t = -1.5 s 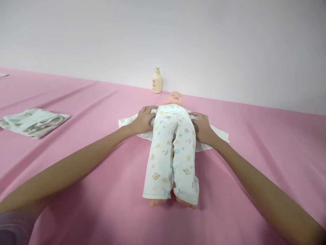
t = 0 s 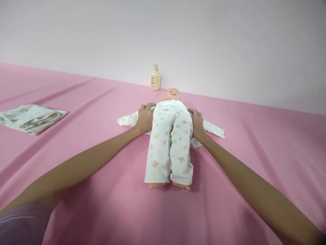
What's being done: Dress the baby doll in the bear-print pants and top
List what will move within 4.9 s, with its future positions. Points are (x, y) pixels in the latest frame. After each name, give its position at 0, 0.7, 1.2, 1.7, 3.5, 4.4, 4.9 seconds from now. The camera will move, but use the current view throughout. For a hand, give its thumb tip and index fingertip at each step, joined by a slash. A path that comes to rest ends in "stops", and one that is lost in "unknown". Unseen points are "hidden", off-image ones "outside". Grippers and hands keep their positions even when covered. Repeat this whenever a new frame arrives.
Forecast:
bear-print pants: (171, 140) (174, 136) (172, 139) (172, 139) hidden (172, 115) (166, 143)
left hand: (160, 118)/(160, 111) (160, 115)/(160, 108) (159, 116)/(159, 110) (152, 123)/(155, 114) unknown
right hand: (184, 120)/(181, 114) (183, 118)/(184, 110) (185, 117)/(182, 118) (193, 126)/(191, 118) unknown

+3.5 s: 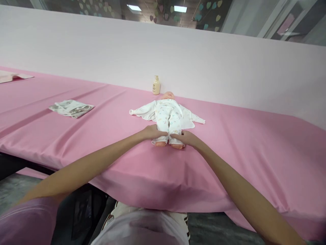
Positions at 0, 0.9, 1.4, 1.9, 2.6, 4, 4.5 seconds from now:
bear-print pants: hidden (169, 107) (164, 127) (164, 127) (164, 127) hidden (168, 130)

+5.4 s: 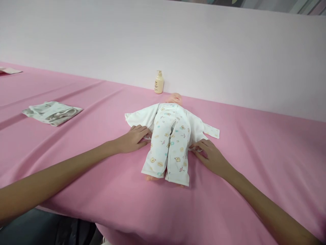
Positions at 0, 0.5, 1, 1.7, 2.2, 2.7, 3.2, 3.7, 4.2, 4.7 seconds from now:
bear-print long-sleeved top: (172, 110) (172, 111) (172, 110) (173, 116) (173, 122) (172, 118) (173, 116) (174, 119) stops
left hand: (149, 140)/(149, 139) (131, 124)/(125, 123) (130, 116)/(125, 120) (168, 119)/(162, 124) (170, 105)/(161, 106) unknown
right hand: (194, 149)/(191, 150) (207, 145)/(215, 143) (203, 139)/(215, 144) (185, 124)/(184, 127) (160, 113)/(174, 116) (169, 113)/(186, 114) (176, 133)/(183, 133) (184, 135)/(185, 138) (177, 128)/(183, 133) (174, 124)/(176, 129)

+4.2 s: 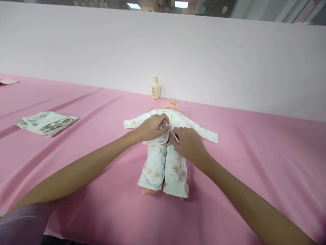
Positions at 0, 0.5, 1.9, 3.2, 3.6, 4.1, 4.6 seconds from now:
left hand: (169, 127)/(167, 126) (166, 126)/(168, 128) (170, 127)/(166, 130) (174, 129)/(168, 131) (173, 128)/(165, 132) (172, 127)/(168, 130) (168, 121)/(167, 117)
right hand: (173, 135)/(180, 140) (171, 131)/(172, 136) (170, 129)/(173, 127) (170, 130)/(173, 128) (170, 128)/(173, 128) (169, 128)/(173, 128) (179, 118)/(175, 112)

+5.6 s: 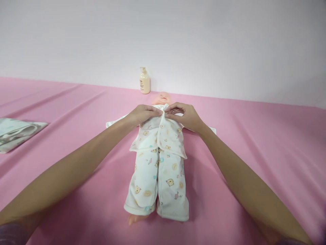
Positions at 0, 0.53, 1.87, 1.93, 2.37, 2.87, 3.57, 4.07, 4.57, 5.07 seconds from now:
right hand: (164, 116)/(165, 113) (161, 115)/(165, 113) (162, 115)/(163, 116) (162, 115)/(163, 116) (162, 115)/(164, 116) (160, 114)/(163, 114) (165, 106)/(166, 106) (162, 103)/(165, 102) (162, 104)/(162, 107) (162, 105)/(162, 106)

